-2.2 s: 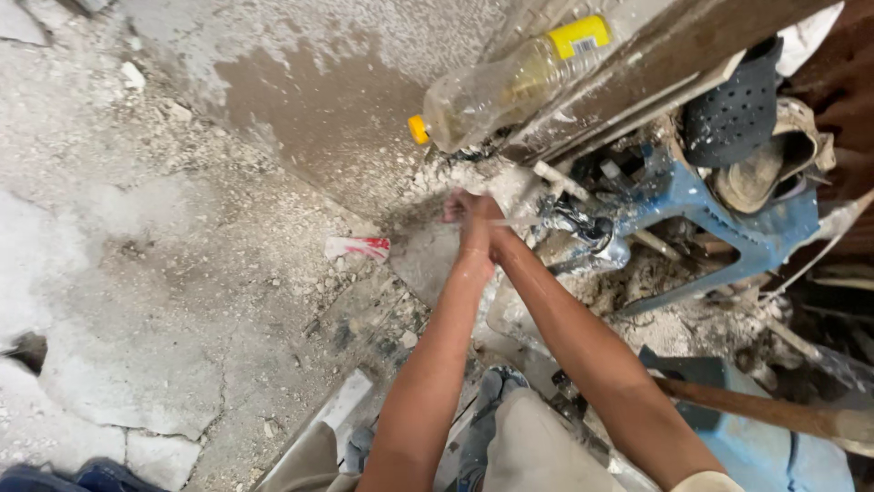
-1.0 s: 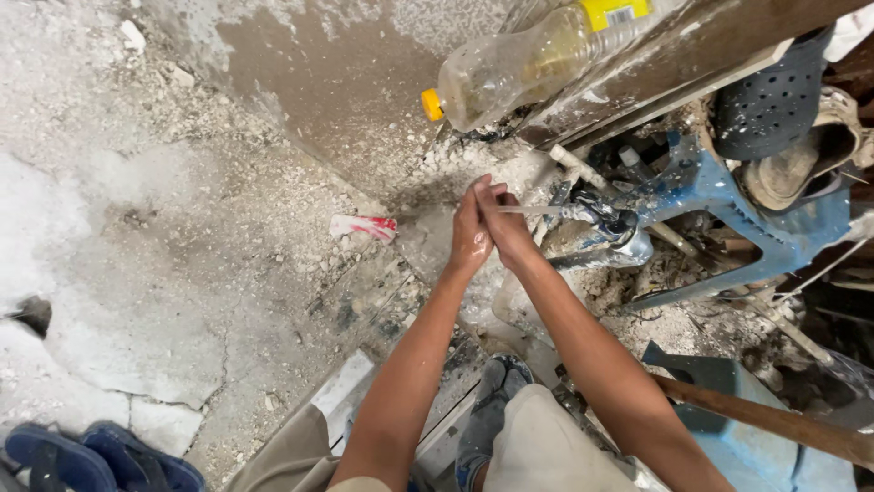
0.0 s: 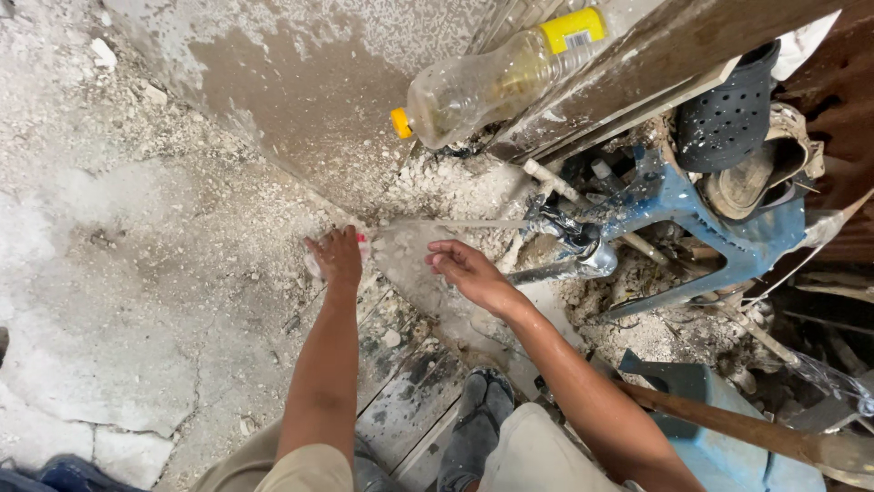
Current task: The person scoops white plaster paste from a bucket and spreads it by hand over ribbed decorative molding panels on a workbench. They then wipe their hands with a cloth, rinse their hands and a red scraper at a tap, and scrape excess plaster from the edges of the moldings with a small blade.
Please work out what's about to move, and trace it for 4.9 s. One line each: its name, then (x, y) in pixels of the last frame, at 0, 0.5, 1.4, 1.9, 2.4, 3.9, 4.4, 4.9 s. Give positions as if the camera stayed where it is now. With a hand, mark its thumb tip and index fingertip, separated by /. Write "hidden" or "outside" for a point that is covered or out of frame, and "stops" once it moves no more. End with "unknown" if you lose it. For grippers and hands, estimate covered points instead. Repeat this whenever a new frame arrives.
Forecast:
red plastic scraper: (344, 249) (423, 235) (464, 223) (453, 243) (449, 265) (453, 251) (466, 265) (471, 273)
left hand: (353, 248)/(347, 227) (434, 218)/(420, 198) (441, 205)/(443, 203) (406, 196)/(421, 208) (453, 207)/(456, 199) (418, 193)/(448, 199) (452, 194)/(450, 194) (463, 205)/(464, 193)
right hand: (437, 260)/(429, 250) (429, 268)/(408, 291) (453, 209)/(444, 211) (440, 225)/(436, 236) (447, 226)/(448, 209) (450, 247)/(450, 222) (461, 237)/(447, 232) (466, 236)/(453, 232)

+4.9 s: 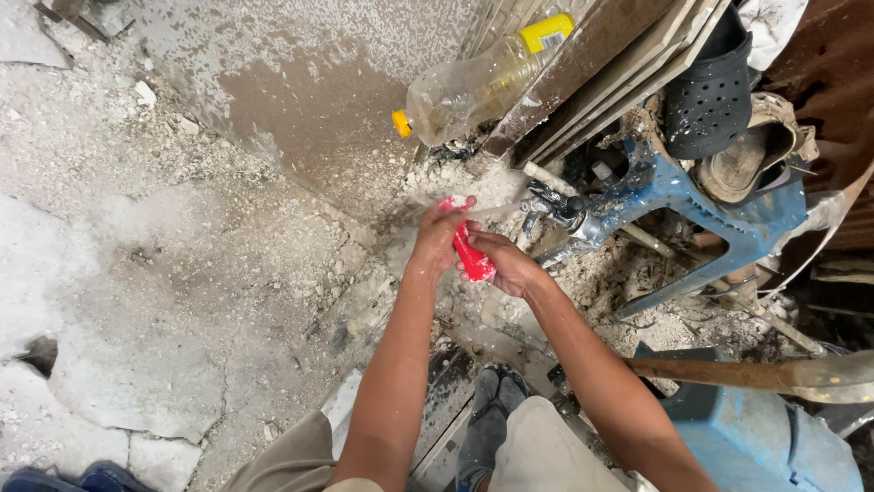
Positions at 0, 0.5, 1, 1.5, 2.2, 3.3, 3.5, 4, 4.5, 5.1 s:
red plastic scraper: (467, 245) (455, 249) (467, 259) (468, 197) (513, 174) hidden hidden hidden hidden hidden
left hand: (468, 208)/(467, 197) (442, 194)/(449, 198) (449, 193)/(452, 197) (476, 223)/(463, 201) (547, 190)/(536, 207) outside unknown
right hand: (472, 237)/(459, 235) (459, 247)/(444, 246) (468, 221)/(457, 222) (468, 177)/(459, 195) (508, 198)/(485, 204) unknown

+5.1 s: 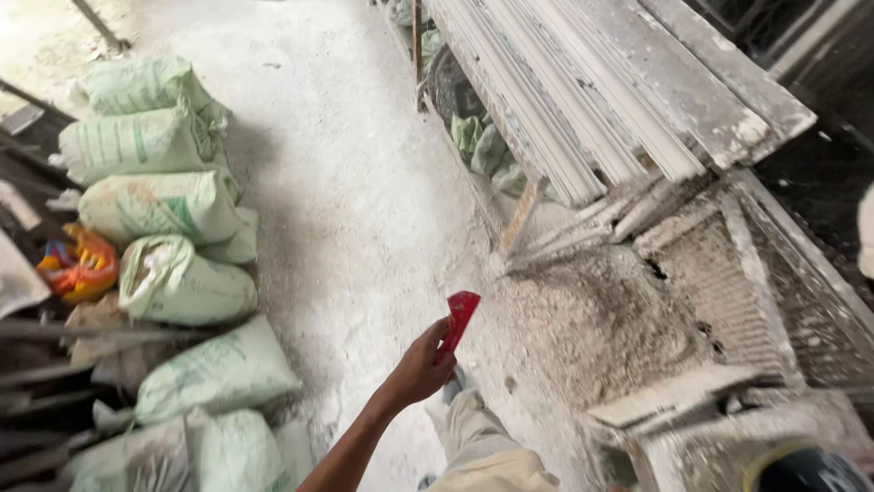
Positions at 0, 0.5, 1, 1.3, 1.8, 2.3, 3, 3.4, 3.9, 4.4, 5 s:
red plastic scraper: (456, 324) (395, 178) (355, 27) (367, 5) outside outside outside outside stops
left hand: (450, 353)/(452, 322) (388, 200)/(379, 190) (359, 37)/(367, 51) (371, 23)/(376, 29) outside outside outside outside outside outside outside
right hand: (576, 458)/(577, 472) (485, 215)/(486, 228) (412, 108)/(410, 115) (411, 66)/(409, 72) outside outside outside outside outside unknown

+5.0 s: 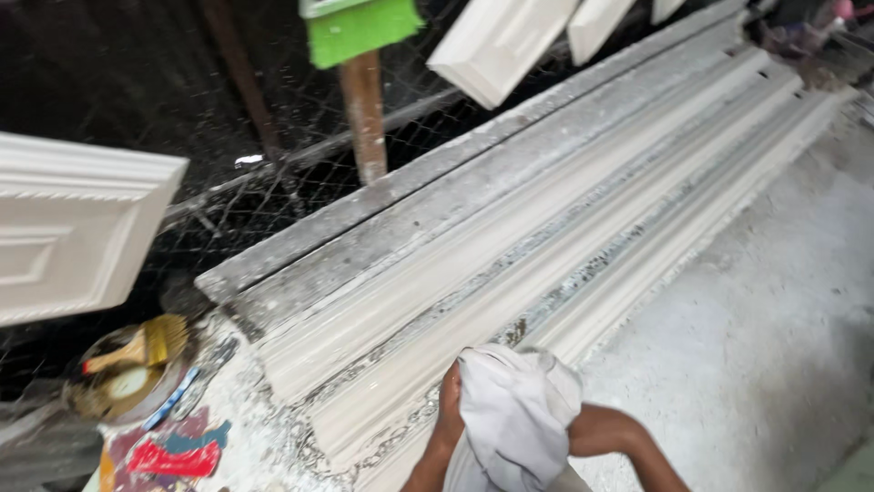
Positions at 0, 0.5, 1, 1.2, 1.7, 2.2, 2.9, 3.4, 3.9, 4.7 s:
white cloth: (513, 414) (559, 392) (595, 418) (607, 434) (571, 459) outside outside outside outside outside
left hand: (491, 370)/(490, 343) (545, 409)/(527, 383) outside outside (656, 459)/(642, 434) outside/(583, 483) outside outside outside/(591, 461) outside
right hand: (538, 442)/(527, 406) (595, 352)/(578, 322) (647, 310)/(629, 313) (659, 319)/(644, 296) (517, 430)/(495, 438) (552, 482)/(521, 476) outside outside (585, 452)/(570, 449) (513, 460)/(499, 465)

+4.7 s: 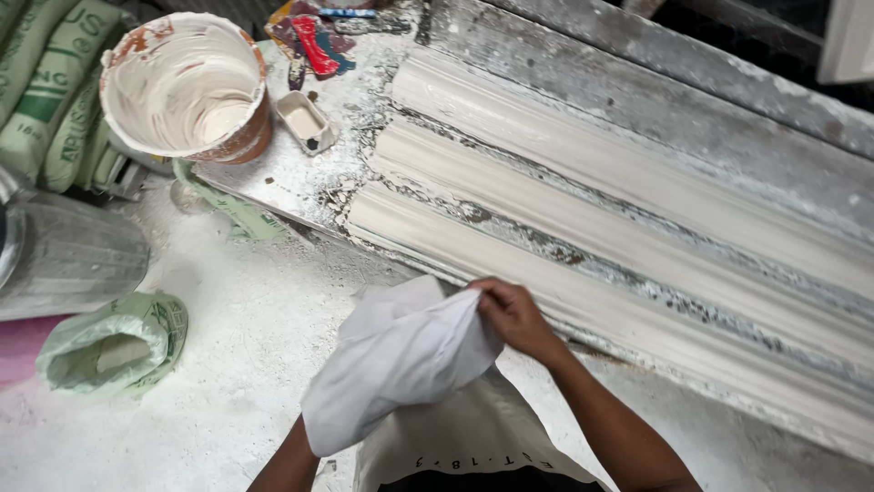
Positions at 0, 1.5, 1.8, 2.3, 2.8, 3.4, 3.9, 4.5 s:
white cloth: (399, 358) (286, 292) (288, 287) (244, 265) (274, 285) (286, 254) (139, 266) (176, 229)
right hand: (474, 299)/(463, 291) (266, 261)/(261, 249) (255, 239)/(250, 226) (228, 243)/(215, 207) (260, 269)/(261, 270) (286, 203)/(281, 199) (111, 210)/(116, 158) (239, 266)/(226, 224)

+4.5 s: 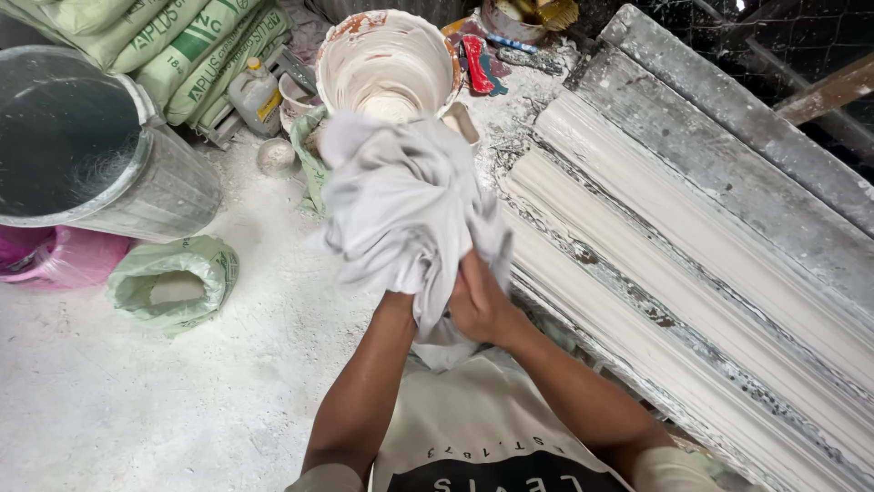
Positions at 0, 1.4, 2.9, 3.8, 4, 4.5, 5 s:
white cloth: (407, 216) (540, 315) outside hidden hidden hidden hidden
plaster-coated orange bucket: (388, 71) (388, 71) (388, 71) (389, 122) (393, 133) (359, 114) (356, 98)
right hand: (457, 264)/(444, 222) (566, 343)/(603, 255) (660, 270)/(650, 259) (499, 150)/(497, 148) (489, 154)/(488, 152) (472, 132)/(469, 127) (461, 149)/(462, 140)

